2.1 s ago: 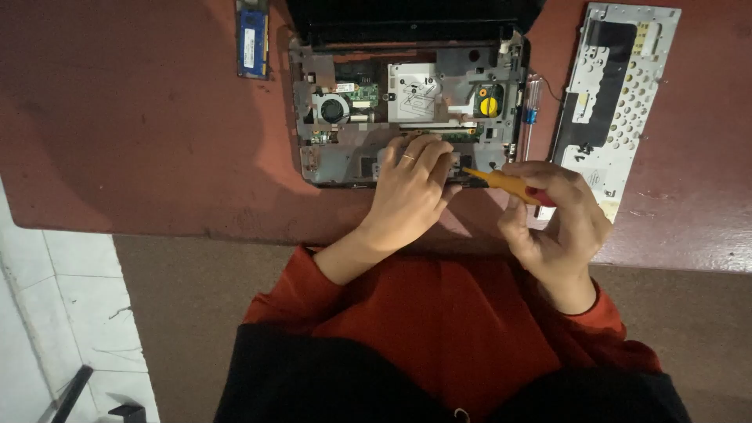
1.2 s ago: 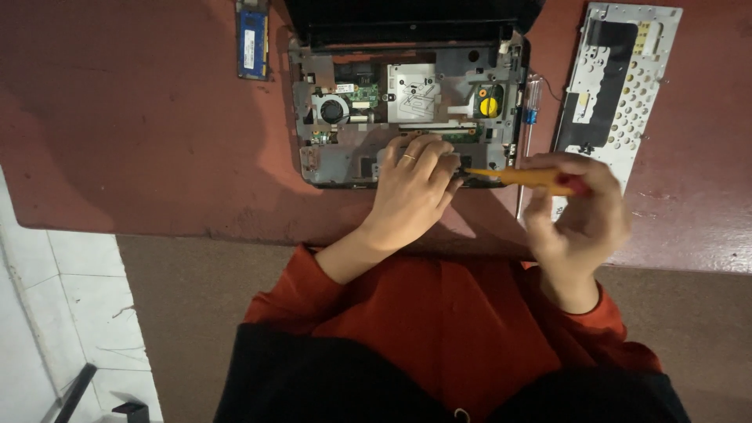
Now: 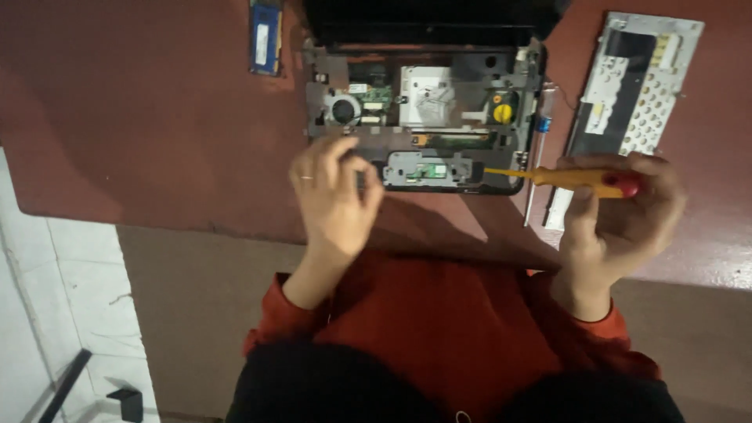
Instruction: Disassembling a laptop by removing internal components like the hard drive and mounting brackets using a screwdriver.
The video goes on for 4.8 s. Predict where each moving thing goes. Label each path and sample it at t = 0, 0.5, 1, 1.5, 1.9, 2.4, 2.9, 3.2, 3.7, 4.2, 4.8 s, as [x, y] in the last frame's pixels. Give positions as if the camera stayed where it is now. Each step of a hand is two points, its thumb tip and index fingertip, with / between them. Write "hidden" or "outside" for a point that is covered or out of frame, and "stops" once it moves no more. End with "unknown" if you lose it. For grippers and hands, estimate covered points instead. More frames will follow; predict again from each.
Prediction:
orange screwdriver with red cap: [570, 179] [479, 195] [435, 208] [431, 205] [432, 203] [432, 199] [401, 210] [423, 210] [415, 192] [405, 181] [399, 194]
left hand: [369, 168]/[363, 168] [349, 173]/[345, 175] [361, 183]/[346, 168] [363, 181]/[348, 168] [365, 179]/[347, 166] [364, 179]/[348, 168] [365, 187]/[350, 172] [369, 182]/[354, 170] [393, 192]/[394, 176] [398, 188]/[411, 175] [405, 194]/[405, 175]
right hand: [585, 179]/[632, 161] [466, 198]/[496, 193] [421, 213]/[447, 213] [417, 205]/[438, 206] [411, 198]/[433, 195] [413, 189]/[449, 186] [395, 208]/[388, 201] [416, 213]/[404, 223] [432, 208]/[396, 198] [411, 203]/[392, 176] [392, 220]/[378, 191]

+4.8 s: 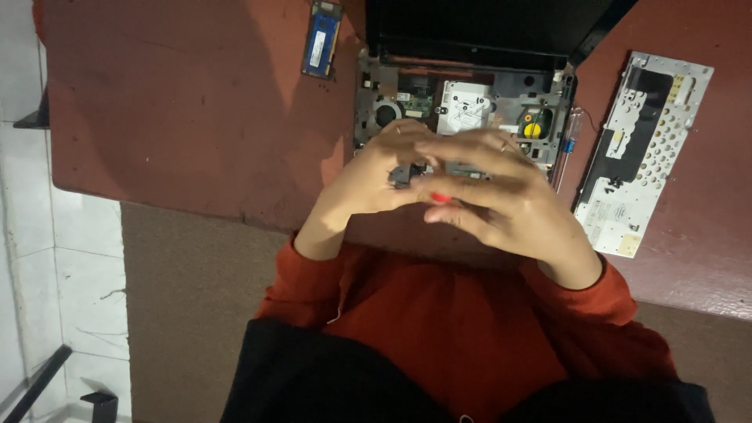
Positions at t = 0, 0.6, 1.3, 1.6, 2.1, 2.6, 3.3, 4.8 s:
orange screwdriver with red cap: [437, 195] [443, 194] [450, 193] [466, 194] [473, 193] [592, 174] [634, 195] [596, 195]
small grey metal bracket: [453, 178] [453, 178] [453, 178] [453, 178] [453, 178] [453, 178] [453, 178] [474, 190]
laptop inner frame with touchpad board: [462, 122] [462, 122] [462, 122] [462, 122] [462, 122] [462, 122] [462, 122] [465, 140]
left hand: [436, 198]/[441, 179] [447, 212]/[445, 171] [445, 207]/[445, 168] [417, 183]/[418, 170] [422, 186]/[420, 174] [395, 176]/[398, 174] [402, 179]/[405, 165] [441, 187]/[437, 174]
right hand: [427, 220]/[418, 189] [437, 200]/[425, 183] [431, 220]/[434, 176] [452, 208]/[461, 184] [486, 201]/[479, 203] [586, 186]/[624, 175] [615, 207]/[660, 200] [511, 194]/[508, 196]

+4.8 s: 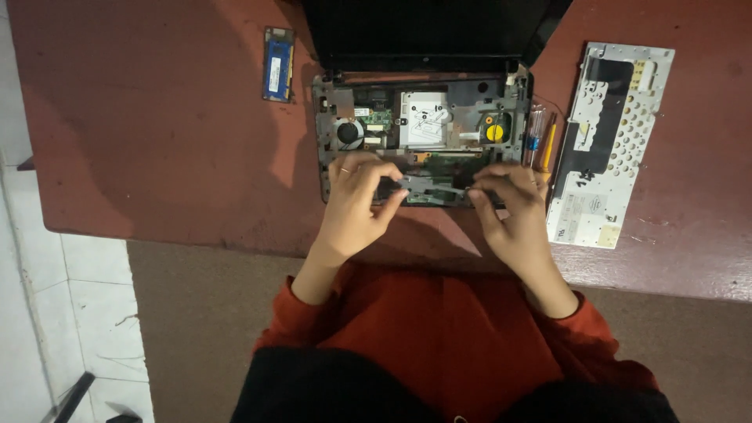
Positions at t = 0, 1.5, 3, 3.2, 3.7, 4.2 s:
small grey metal bracket: [432, 188] [261, 211] [289, 179] [294, 176] [298, 178] [298, 171]
laptop inner frame with touchpad board: [423, 143] [527, 170] [702, 173] stops
silver-backed laptop keyboard: [609, 145] [609, 145] [609, 145] [609, 145] [599, 153] [592, 145]
left hand: [405, 189]/[398, 177] [238, 168]/[256, 167] [295, 139]/[293, 91] [297, 133]/[300, 94] [305, 126]/[312, 76] [305, 105]/[310, 70]
right hand: [473, 189]/[471, 192] [486, 245]/[511, 183] [666, 172]/outside [591, 200]/[638, 174] [556, 216]/[631, 201] [565, 215]/[620, 196]

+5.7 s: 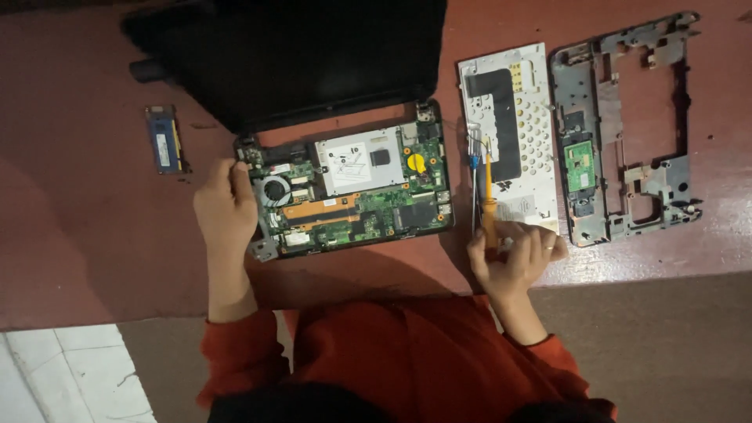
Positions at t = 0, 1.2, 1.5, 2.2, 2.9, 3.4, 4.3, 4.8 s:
orange screwdriver with red cap: [489, 214] [462, 202] [455, 209] [465, 206] [481, 200] [519, 210] [495, 208] [484, 205]
small grey metal bracket: [263, 235] [228, 181] [216, 162] [207, 137] [237, 151] stops
left hand: [234, 164]/[244, 169] [228, 190]/[206, 151] [212, 169]/[164, 123] [245, 206]/[228, 170] [375, 203]/[374, 167] [417, 196]/[427, 158] [417, 202]/[421, 153] [422, 199]/[427, 158]
right hand: [481, 227]/[497, 227] [443, 201]/[444, 186] [425, 192]/[426, 178] [438, 193]/[434, 181] [472, 239]/[492, 218] [522, 225]/[540, 203] [513, 209]/[505, 202] [491, 214]/[497, 206]

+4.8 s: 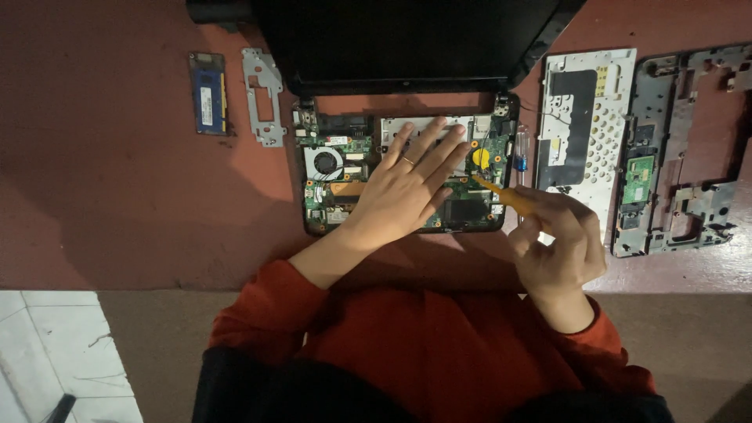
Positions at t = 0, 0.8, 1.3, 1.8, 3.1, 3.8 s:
orange screwdriver with red cap: [519, 202] [490, 189] [499, 203] [506, 206] [491, 181] [498, 184]
left hand: [453, 186]/[469, 143] [454, 185]/[471, 141] [453, 179]/[469, 142] [479, 190]/[495, 192] [488, 188]/[480, 164] [501, 193]/[505, 169]
right hand: [534, 212]/[541, 206] [487, 189]/[506, 183] [496, 225]/[497, 233] [500, 223]/[480, 208] [498, 197]/[481, 172] [490, 197]/[549, 135]

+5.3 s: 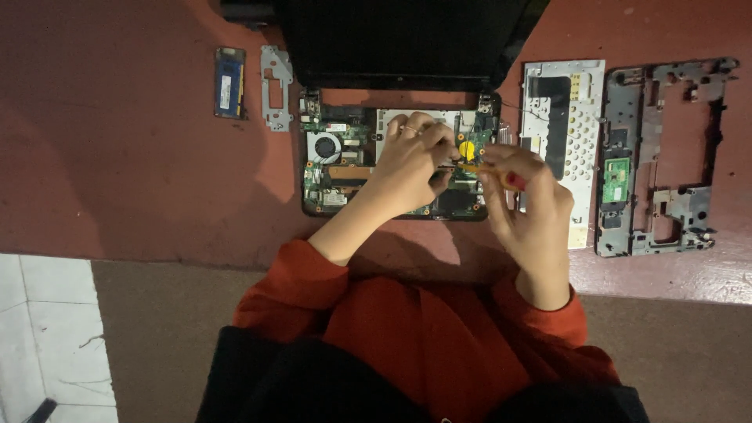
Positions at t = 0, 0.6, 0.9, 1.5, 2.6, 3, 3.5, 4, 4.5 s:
orange screwdriver with red cap: [496, 175] [518, 179] [534, 179] [553, 184] [463, 179] [483, 146] [550, 121] [522, 133] [519, 131]
left hand: [445, 172]/[449, 159] [450, 168]/[453, 157] [454, 162]/[452, 157] [455, 157]/[462, 145] [216, 165]/[212, 160] [185, 180]/[185, 167] [212, 175]/[195, 159] [315, 190]/[303, 162] [379, 194]/[385, 176]
right hand: [489, 171]/[501, 166] [508, 177]/[518, 181] [528, 180]/[542, 182] [543, 190]/[580, 186] [454, 183]/[480, 151] [500, 157]/[476, 147] [579, 119]/[605, 98] [509, 130]/[548, 130] [502, 124]/[530, 128]

